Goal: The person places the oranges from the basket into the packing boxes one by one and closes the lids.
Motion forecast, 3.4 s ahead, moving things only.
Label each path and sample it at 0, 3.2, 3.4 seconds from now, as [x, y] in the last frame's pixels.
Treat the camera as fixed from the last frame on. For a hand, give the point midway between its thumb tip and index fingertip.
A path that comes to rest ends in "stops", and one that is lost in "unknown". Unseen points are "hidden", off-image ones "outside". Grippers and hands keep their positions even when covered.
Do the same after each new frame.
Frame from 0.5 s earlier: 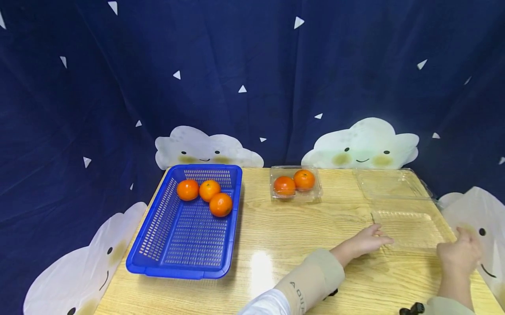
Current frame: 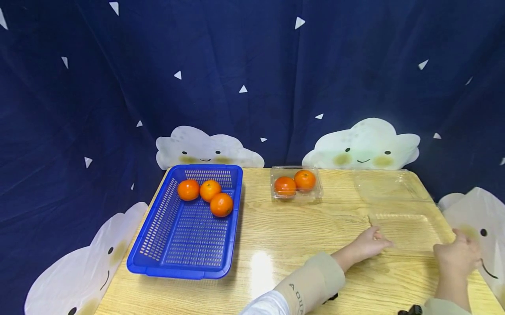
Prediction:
large clear plastic clamshell box: [402, 213] [382, 222] [380, 222]
left hand: [388, 235] [363, 247] [362, 248]

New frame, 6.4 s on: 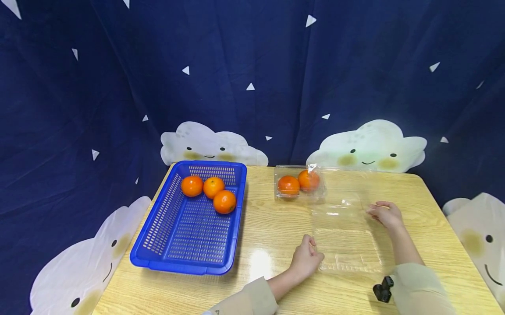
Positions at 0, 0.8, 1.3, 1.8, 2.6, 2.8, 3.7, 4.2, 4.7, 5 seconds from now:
large clear plastic clamshell box: [344, 220] [329, 217] [320, 215] [314, 215] [307, 214] [306, 214] stops
left hand: [322, 251] [300, 242] [291, 238] [285, 236] [277, 234] [275, 234] [271, 235] [270, 231] [268, 222] [266, 217]
right hand: [373, 206] [356, 203] [349, 203] [345, 210] [341, 225] [341, 227] [337, 229] stops

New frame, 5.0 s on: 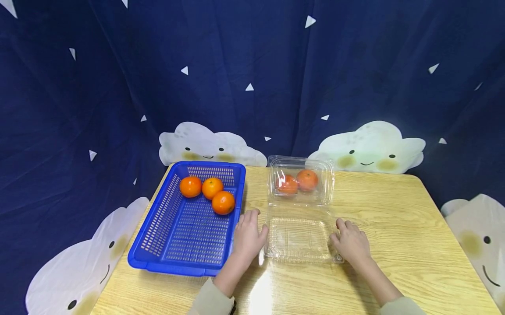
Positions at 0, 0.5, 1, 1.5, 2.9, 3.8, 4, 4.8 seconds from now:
orange: [223, 203] [223, 203] [223, 203] [223, 203] [226, 202] [226, 202] [226, 202] [224, 193]
left hand: [265, 218] [256, 212] [243, 207] [233, 205] [232, 202] [233, 204] [233, 204] [232, 193]

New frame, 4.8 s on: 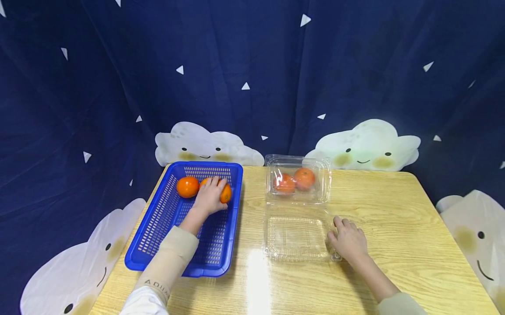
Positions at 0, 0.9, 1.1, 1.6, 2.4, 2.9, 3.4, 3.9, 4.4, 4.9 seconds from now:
orange: [222, 192] [242, 184] [250, 184] [275, 188] [303, 200] [313, 208] [316, 216] [318, 219] [321, 221] [319, 223]
left hand: [229, 193] [248, 183] [256, 183] [280, 188] [309, 201] [318, 207] [321, 215] [323, 218] stops

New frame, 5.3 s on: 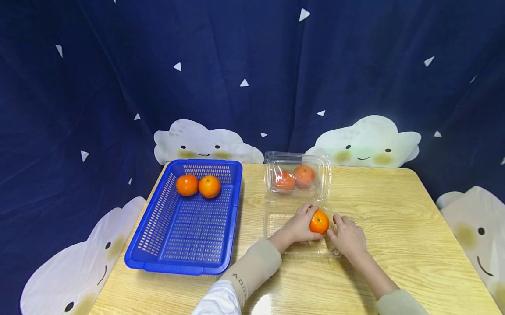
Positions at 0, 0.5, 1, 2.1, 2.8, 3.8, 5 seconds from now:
left hand: [322, 221] [321, 219] [321, 219] [311, 190] [283, 173] [257, 167] [223, 177]

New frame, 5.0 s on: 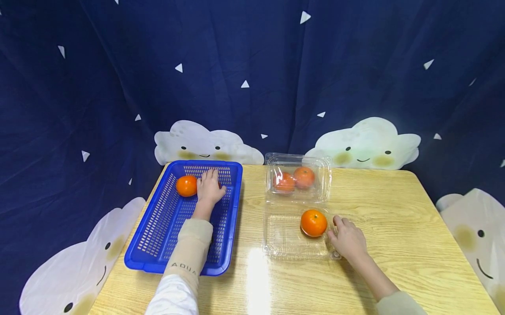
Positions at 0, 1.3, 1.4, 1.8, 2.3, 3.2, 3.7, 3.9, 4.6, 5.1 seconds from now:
orange: hidden [211, 186] [211, 186] [212, 187] [213, 189] [217, 178] [224, 170] [230, 167] [257, 173] [275, 188]
left hand: [223, 178] [218, 184] [218, 184] [218, 186] [220, 186] [224, 175] [230, 168] [235, 166] [262, 172] [282, 190]

